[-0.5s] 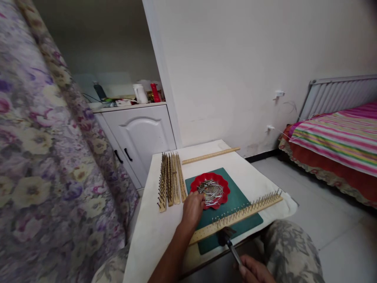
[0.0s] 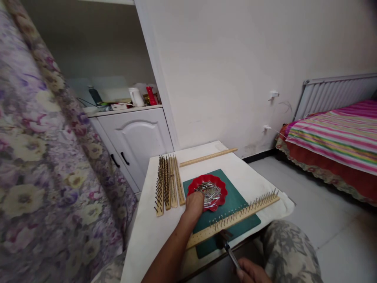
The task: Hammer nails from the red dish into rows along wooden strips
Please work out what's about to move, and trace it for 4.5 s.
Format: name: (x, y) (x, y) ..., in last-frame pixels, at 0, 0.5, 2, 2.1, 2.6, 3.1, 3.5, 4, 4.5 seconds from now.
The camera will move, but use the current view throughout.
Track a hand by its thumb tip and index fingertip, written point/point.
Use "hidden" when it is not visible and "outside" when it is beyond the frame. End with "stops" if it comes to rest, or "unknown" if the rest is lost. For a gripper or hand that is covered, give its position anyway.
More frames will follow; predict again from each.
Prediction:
claw hammer with metal shaft: hidden hidden (232, 254) (232, 255) (232, 255) (224, 238) (223, 238) (227, 235) (223, 237)
steel nail: hidden (198, 197) (211, 228) stops
left hand: (201, 204)/(202, 203) (196, 204)/(200, 203) (209, 230)/(210, 234) (210, 229)/(211, 233) (213, 229)/(214, 234) (212, 229)/(213, 236) (212, 230)/(212, 238) (212, 231)/(215, 234) (211, 232)/(213, 239)

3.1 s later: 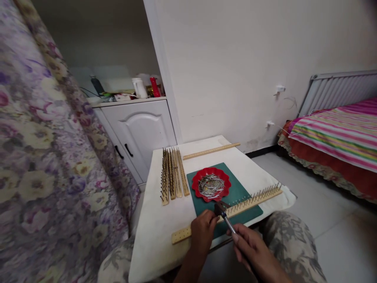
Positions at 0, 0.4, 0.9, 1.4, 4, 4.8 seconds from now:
claw hammer with metal shaft: (229, 224) (228, 224) (231, 221) (228, 224) (235, 239) (234, 240)
steel nail: hidden hidden hidden hidden (203, 196) (209, 213)
left hand: (216, 217)/(216, 223) (215, 217)/(216, 225) (216, 218)/(218, 221) (215, 219)/(216, 226) (200, 199)/(203, 200) (206, 219)/(210, 221)
right hand: (231, 232)/(230, 240) (231, 232)/(229, 240) (235, 231)/(232, 235) (230, 233)/(228, 240) (239, 252)/(239, 263) (238, 252)/(236, 262)

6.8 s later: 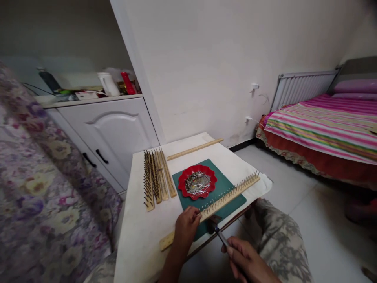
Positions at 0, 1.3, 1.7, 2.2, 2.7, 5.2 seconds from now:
steel nail: hidden hidden (196, 185) (184, 207) (197, 220) hidden
left hand: (200, 215)/(200, 217) (199, 194)/(198, 195) (196, 189)/(197, 190) (187, 206)/(187, 209) (196, 220)/(198, 224) (195, 189)/(197, 188)

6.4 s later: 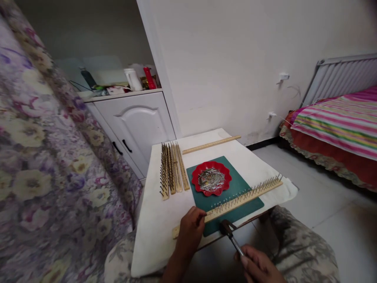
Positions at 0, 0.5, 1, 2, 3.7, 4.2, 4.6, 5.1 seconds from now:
claw hammer with metal shaft: (234, 241) (234, 242) (234, 242) (228, 224) hidden hidden (231, 235) (231, 237)
steel nail: (206, 215) (208, 215) (215, 211) (213, 213) hidden hidden hidden hidden
steel nail: hidden hidden hidden hidden hidden (204, 179) (199, 202) (209, 209)
left hand: (203, 218)/(207, 219) (205, 218)/(210, 221) (212, 215)/(219, 216) (213, 214)/(216, 218) (204, 186)/(206, 187) (204, 183)/(206, 184) (200, 200)/(201, 201) (208, 209)/(211, 212)
right hand: (240, 256)/(239, 266) (240, 257)/(238, 268) (240, 257)/(239, 268) (233, 236)/(229, 241) unknown

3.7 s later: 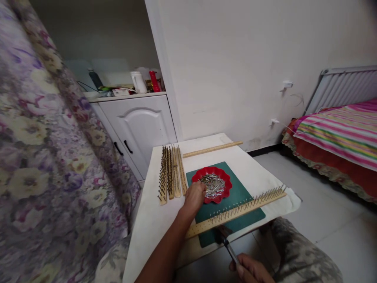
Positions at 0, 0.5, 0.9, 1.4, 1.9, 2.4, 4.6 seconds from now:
claw hammer with metal shaft: hidden hidden (230, 248) (231, 250) (230, 245) (216, 229) hidden
steel nail: hidden (204, 185) (198, 210) (208, 218) (208, 219) (207, 219) hidden
left hand: (203, 193)/(206, 194) (204, 190)/(206, 191) (199, 208)/(200, 208) (207, 218)/(210, 220) (207, 220)/(210, 224) (206, 220)/(207, 228) (214, 190)/(216, 192)

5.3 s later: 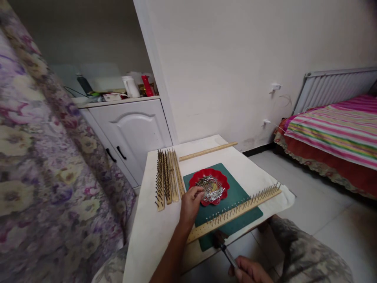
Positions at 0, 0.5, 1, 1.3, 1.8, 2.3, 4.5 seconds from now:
steel nail: (203, 193) (202, 215) (199, 228) (199, 229) (207, 224) (208, 224) hidden
left hand: (203, 193)/(205, 192) (201, 211)/(199, 210) (197, 234)/(200, 235) (196, 233)/(198, 239) (205, 225)/(206, 228) (207, 227)/(209, 229) (210, 199)/(211, 200)

